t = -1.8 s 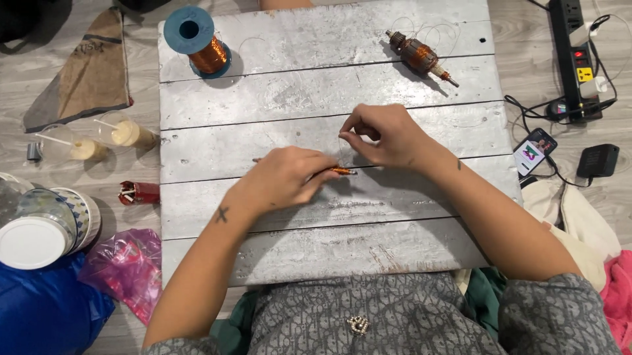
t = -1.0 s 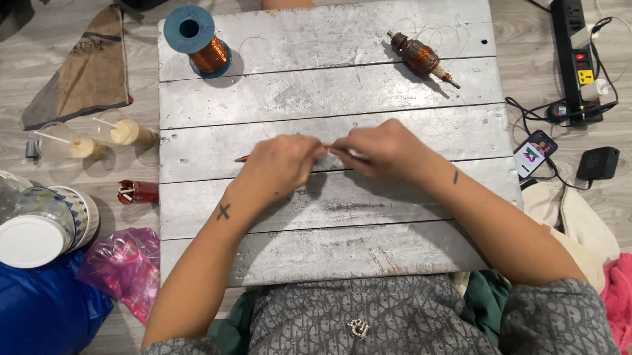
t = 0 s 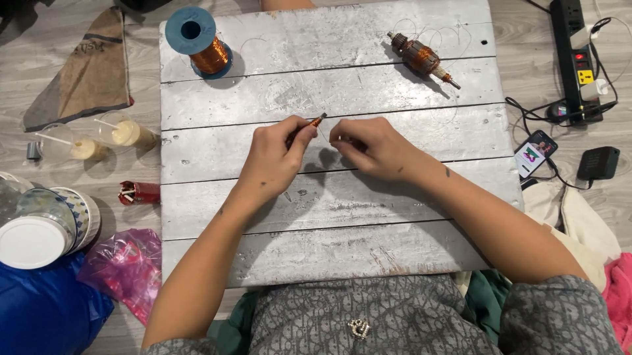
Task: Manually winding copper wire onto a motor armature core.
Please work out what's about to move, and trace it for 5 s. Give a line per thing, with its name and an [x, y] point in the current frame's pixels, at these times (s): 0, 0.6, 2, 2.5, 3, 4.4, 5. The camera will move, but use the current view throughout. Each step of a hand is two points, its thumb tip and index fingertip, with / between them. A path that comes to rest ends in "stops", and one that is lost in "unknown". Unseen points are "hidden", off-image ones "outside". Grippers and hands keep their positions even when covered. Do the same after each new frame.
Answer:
thin rod wound with copper wire: [291, 139] [289, 133] [296, 140] [291, 159] [290, 161] [293, 157] [294, 158]
thin copper wire strand: [332, 141] [332, 144] [334, 141] [323, 157] [326, 151] [337, 145] [335, 139]
left hand: [312, 131]/[317, 137] [311, 126]/[314, 131] [315, 137]/[316, 136] [316, 160]/[316, 162] [312, 160]/[311, 168] [325, 157]/[320, 159] [335, 158]/[326, 160]
right hand: [336, 146]/[330, 147] [335, 151]/[335, 149] [335, 146]/[335, 142] [325, 165]/[330, 161] [330, 153]/[329, 148] [337, 149]/[338, 146] [338, 138]/[336, 136]

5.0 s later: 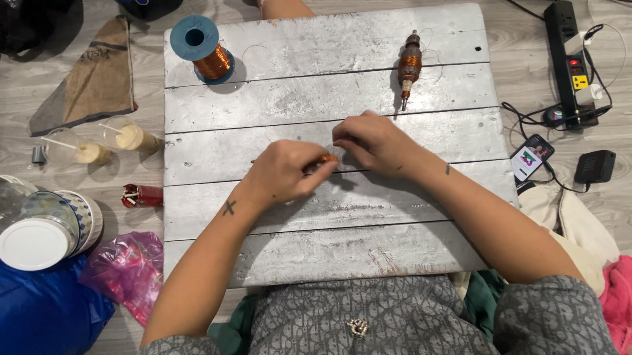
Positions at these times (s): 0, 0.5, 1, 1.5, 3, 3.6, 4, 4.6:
thin rod wound with copper wire: [295, 161] [297, 146] [293, 163] [301, 146] [281, 127] [290, 138] [295, 153] [283, 142]
thin copper wire strand: [335, 143] [331, 147] [336, 149] [337, 131] [360, 100] [354, 113] [363, 106] [356, 122]
left hand: [335, 161]/[327, 164] [316, 139]/[318, 146] [328, 162]/[323, 162] [330, 138]/[329, 143] [304, 116]/[308, 127] [315, 124]/[321, 132] [326, 143]/[327, 153] [292, 114]/[300, 135]
right hand: [338, 142]/[336, 140] [338, 148]/[336, 147] [338, 148]/[342, 149] [346, 140]/[334, 132] [365, 100]/[360, 96] [373, 113]/[360, 104] [363, 106]/[362, 116] [368, 120]/[376, 145]

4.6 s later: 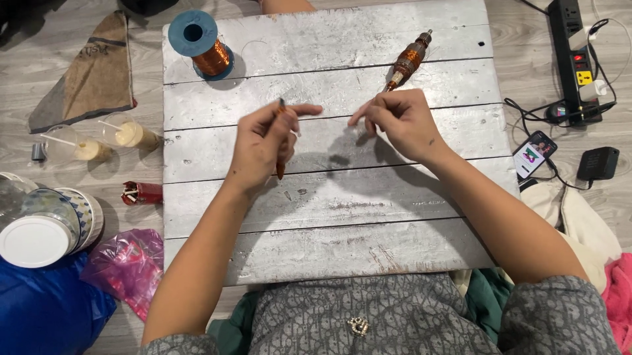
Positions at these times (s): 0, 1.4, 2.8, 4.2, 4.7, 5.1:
thin rod wound with copper wire: [281, 138] [210, 119] [323, 179] [318, 156] [328, 160] [320, 146]
thin copper wire strand: [355, 118] [425, 136] [353, 152] [361, 133] [361, 138] [353, 152]
left hand: [291, 110]/[299, 132] [208, 67]/[220, 97] [345, 183]/[350, 185] [342, 158]/[345, 150] [341, 159]/[350, 146] [328, 142]/[336, 127]
right hand: [368, 116]/[376, 141] [433, 135]/[431, 139] [354, 150]/[355, 147] [364, 133]/[363, 129] [366, 141]/[362, 136] [356, 160]/[355, 160]

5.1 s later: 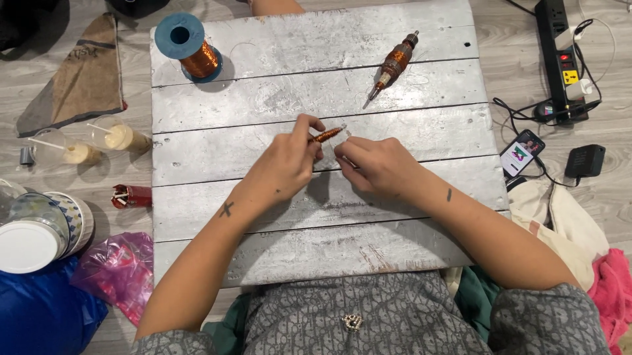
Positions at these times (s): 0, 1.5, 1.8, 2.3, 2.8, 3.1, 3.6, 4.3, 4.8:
thin rod wound with copper wire: [305, 147] [300, 147] [299, 168] [308, 173] [308, 150] [306, 174] [307, 145] [302, 140] [307, 148]
thin copper wire strand: [338, 153] [343, 151] [340, 160] [342, 153] [342, 151] [343, 151] [338, 147] [344, 139] [344, 144]
left hand: [312, 143]/[321, 128] [314, 143]/[328, 143] [322, 166]/[322, 175] [325, 173]/[334, 183] [320, 146]/[329, 154] [325, 173]/[328, 185] [318, 140]/[326, 146] [326, 131]/[332, 138] [332, 144]/[338, 154]
right hand: [341, 160]/[340, 160] [348, 156]/[342, 146] [349, 156]/[345, 154] [349, 153]/[345, 152] [345, 154]/[344, 149] [348, 147]/[350, 144] [343, 151]/[335, 140] [349, 143]/[350, 134] [346, 154]/[346, 146]

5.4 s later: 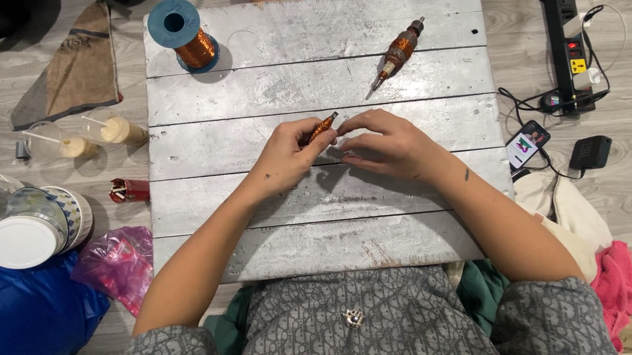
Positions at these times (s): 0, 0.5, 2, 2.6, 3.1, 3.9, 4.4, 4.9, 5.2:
thin rod wound with copper wire: [308, 138] [306, 136] [305, 129] [305, 128] [305, 124] [311, 127] [310, 127] [317, 133] [306, 123]
thin copper wire strand: [341, 141] [343, 146] [343, 154] [341, 150] [346, 135] [354, 126] [355, 126] [360, 124] [362, 112]
left hand: [332, 134]/[337, 145] [329, 130]/[331, 144] [324, 122]/[331, 138] [323, 122]/[331, 132] [323, 117]/[328, 130] [326, 117]/[334, 129] [327, 117]/[334, 127] [334, 121]/[341, 131] [322, 113]/[330, 123]
right hand: [345, 155]/[342, 149] [348, 153]/[348, 155] [353, 157]/[346, 160] [347, 150]/[344, 161] [360, 128]/[361, 136] [366, 124]/[359, 113] [376, 121]/[368, 109] [377, 119]/[370, 108] [364, 122]/[366, 107]

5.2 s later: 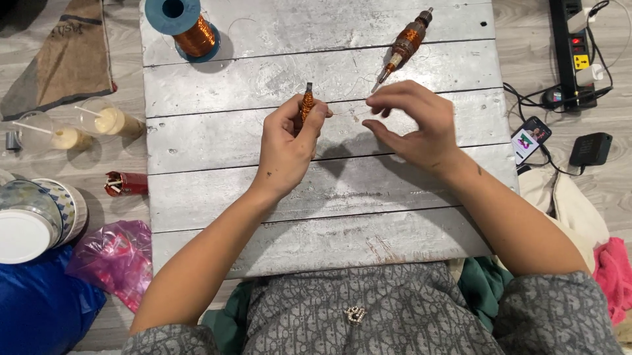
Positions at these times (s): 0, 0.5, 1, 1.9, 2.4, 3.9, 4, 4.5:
thin rod wound with copper wire: [304, 115] [306, 118] [305, 117] [309, 119] [311, 121] [314, 122] [316, 122] [320, 126]
thin copper wire strand: [362, 104] [358, 126] [353, 123] [361, 119] [363, 119] [360, 109] [360, 111] [355, 123]
left hand: [321, 105]/[330, 115] [322, 108]/[333, 118] [322, 106]/[331, 117] [326, 109]/[336, 120] [328, 110]/[336, 123] [332, 113]/[341, 125] [332, 116]/[342, 127] [342, 127]/[349, 83]
right hand: [364, 114]/[367, 98] [368, 123]/[375, 116] [363, 138]/[354, 120] [371, 118]/[363, 116] [372, 118]/[365, 113] [369, 106]/[364, 104] [369, 107]/[363, 107] [360, 125]/[352, 132]

